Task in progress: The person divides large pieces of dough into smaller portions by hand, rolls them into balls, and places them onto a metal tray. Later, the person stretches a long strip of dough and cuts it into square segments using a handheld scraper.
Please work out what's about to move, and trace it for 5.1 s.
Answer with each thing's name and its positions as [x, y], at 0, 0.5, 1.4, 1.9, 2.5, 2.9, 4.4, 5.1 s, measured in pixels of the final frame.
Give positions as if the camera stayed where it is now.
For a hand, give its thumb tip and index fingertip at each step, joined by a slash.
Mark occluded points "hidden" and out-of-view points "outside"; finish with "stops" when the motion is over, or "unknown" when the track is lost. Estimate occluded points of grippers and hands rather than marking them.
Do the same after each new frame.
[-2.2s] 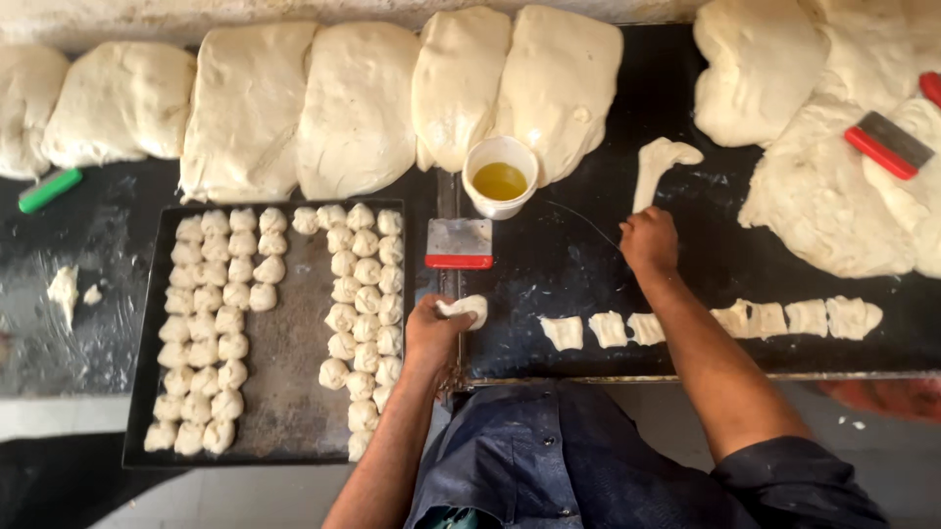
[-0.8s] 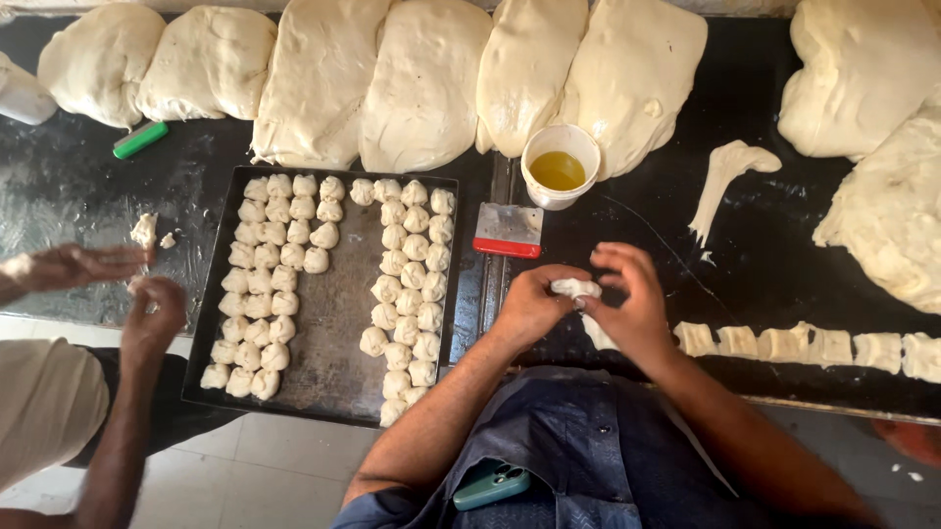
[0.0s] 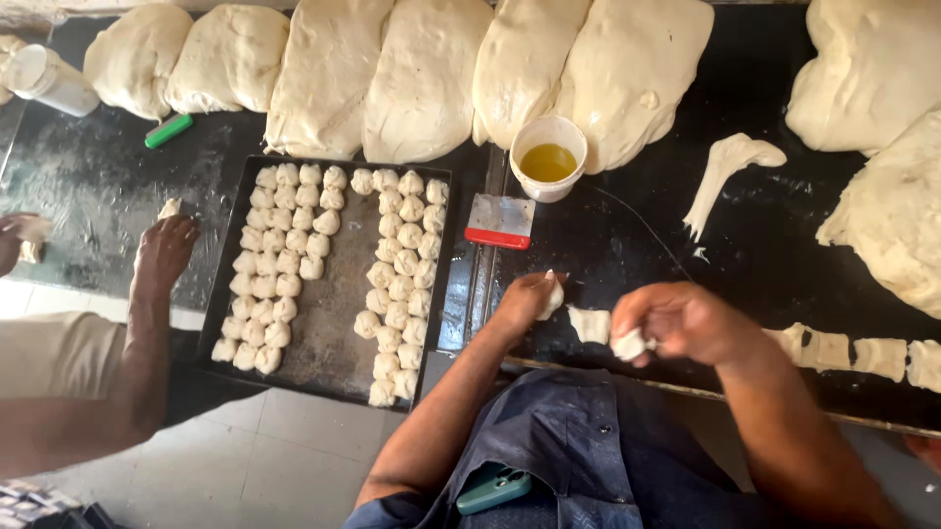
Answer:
small dough piece: [631, 344] [582, 289] [438, 260] [403, 198] [373, 201] stops
small dough piece: [590, 325] [590, 325] [590, 325] [585, 327] [578, 331] [575, 308] [594, 308] [651, 329]
tiny dough bit: [551, 297] [575, 288] [620, 272] [620, 272] [620, 272] [625, 263] hidden hidden
left hand: [564, 285]/[565, 285] [576, 301]/[573, 269] [415, 334]/[415, 319] [361, 360]/[360, 350] [554, 314]/[548, 294] [572, 312]/[574, 300] [607, 331]/[608, 288] [576, 318]/[593, 310]
right hand: [651, 329]/[632, 324] [588, 277]/[595, 272] [417, 277]/[412, 251] [388, 196]/[386, 191] [587, 341]/[586, 329] [615, 280]/[612, 270] [618, 317]/[608, 309] [608, 335]/[618, 307]

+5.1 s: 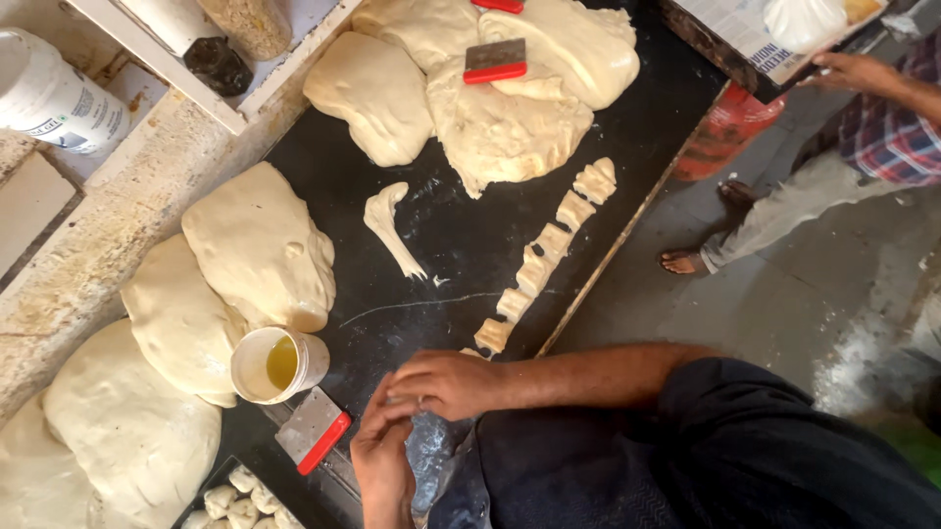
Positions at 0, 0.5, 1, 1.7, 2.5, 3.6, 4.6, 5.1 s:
small dough piece: [443, 361] [472, 335] [464, 352] [453, 342] outside outside hidden hidden
small dough piece: [472, 353] [472, 353] [472, 353] [472, 353] hidden [455, 376] [371, 465] [416, 389]
elongated dough scrap: [384, 225] [384, 225] [384, 225] [384, 225] [384, 225] [384, 225] [378, 195] [386, 206]
left hand: [402, 420]/[404, 400] [380, 460]/[379, 447] [380, 440]/[381, 427] [379, 455]/[380, 442] outside [384, 463]/[378, 453] [364, 469]/[358, 469] [407, 393]/[402, 386]
right hand: [417, 411]/[395, 393] [471, 349]/[459, 325] [466, 363]/[455, 337] [454, 352]/[442, 323] outside/[240, 524] [458, 381]/[448, 374] [415, 257]/[410, 254] [423, 368]/[411, 361]

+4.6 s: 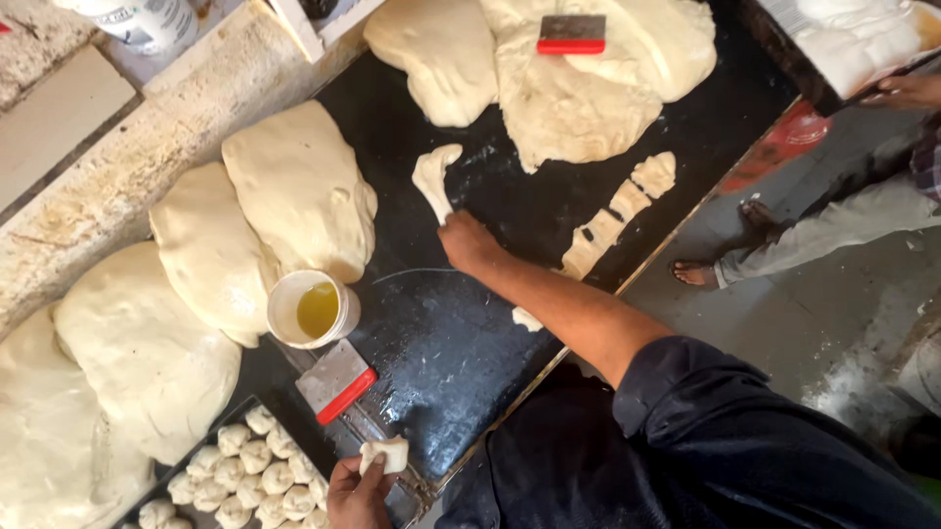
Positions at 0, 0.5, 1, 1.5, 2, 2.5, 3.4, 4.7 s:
small dough piece: [385, 454] [449, 387] [440, 374] [443, 385] [457, 392] [460, 412] [507, 334] [505, 330]
left hand: [378, 458]/[371, 456] [436, 389]/[429, 379] [444, 375]/[443, 361] [451, 384]/[441, 368] [473, 396]/[449, 370] [452, 388]/[442, 371] [396, 437]/[393, 425] [397, 415]/[396, 403]
right hand: [454, 246]/[450, 242] [464, 369]/[451, 359] [474, 394]/[465, 377] [454, 367]/[441, 366] [452, 391]/[455, 376] [455, 407]/[453, 385] [503, 345]/[492, 320] [504, 339]/[498, 314]

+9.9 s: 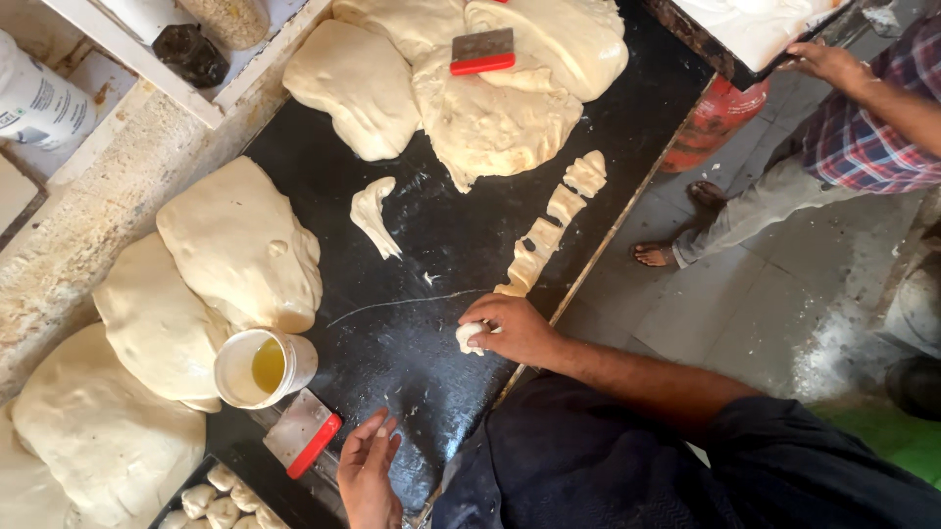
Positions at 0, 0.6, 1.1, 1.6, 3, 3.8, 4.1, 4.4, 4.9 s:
small dough piece: [472, 338] [421, 352] outside outside stops
small dough piece: [478, 352] [478, 352] hidden hidden [374, 483] [381, 461] [392, 421] [415, 397] [415, 399]
elongated dough scrap: [369, 213] [369, 213] [369, 213] [369, 213] [369, 213] [386, 197] [400, 198] stops
left hand: [380, 433]/[378, 421] [361, 484]/[355, 476] outside outside [367, 483]/[357, 469] [377, 464]/[367, 453] [388, 424]/[379, 419] [411, 408]/[404, 386] [411, 399]/[405, 388]
right hand: [472, 340]/[462, 315] [396, 380]/[382, 369] outside [323, 453]/[324, 449] [419, 260]/[415, 235] [414, 272]/[413, 270] [423, 389]/[408, 387] [416, 394]/[407, 369] [450, 403]/[427, 383]

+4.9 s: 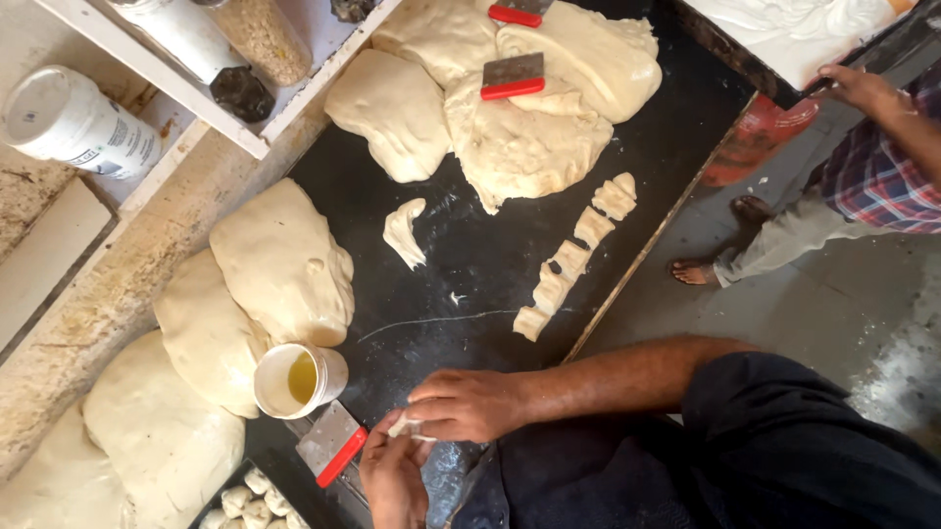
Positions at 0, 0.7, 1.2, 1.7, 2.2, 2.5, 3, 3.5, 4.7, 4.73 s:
small dough piece: [407, 428] [415, 429] [397, 477] [387, 452] [395, 412] [386, 428] outside outside outside outside
elongated dough scrap: [400, 231] [400, 231] [374, 232] [373, 228] [398, 234] [398, 234] [398, 234] hidden hidden hidden
left hand: [402, 428]/[398, 416] [422, 438]/[411, 421] [390, 484]/[393, 466] [399, 452]/[386, 450] [410, 420]/[389, 406] [388, 422]/[387, 403] outside outside outside outside
right hand: [433, 440]/[409, 419] [412, 423]/[409, 409] [399, 282]/[394, 275] [412, 285]/[408, 286] [396, 402]/[385, 391] [397, 440]/[376, 435] outside outside outside outside

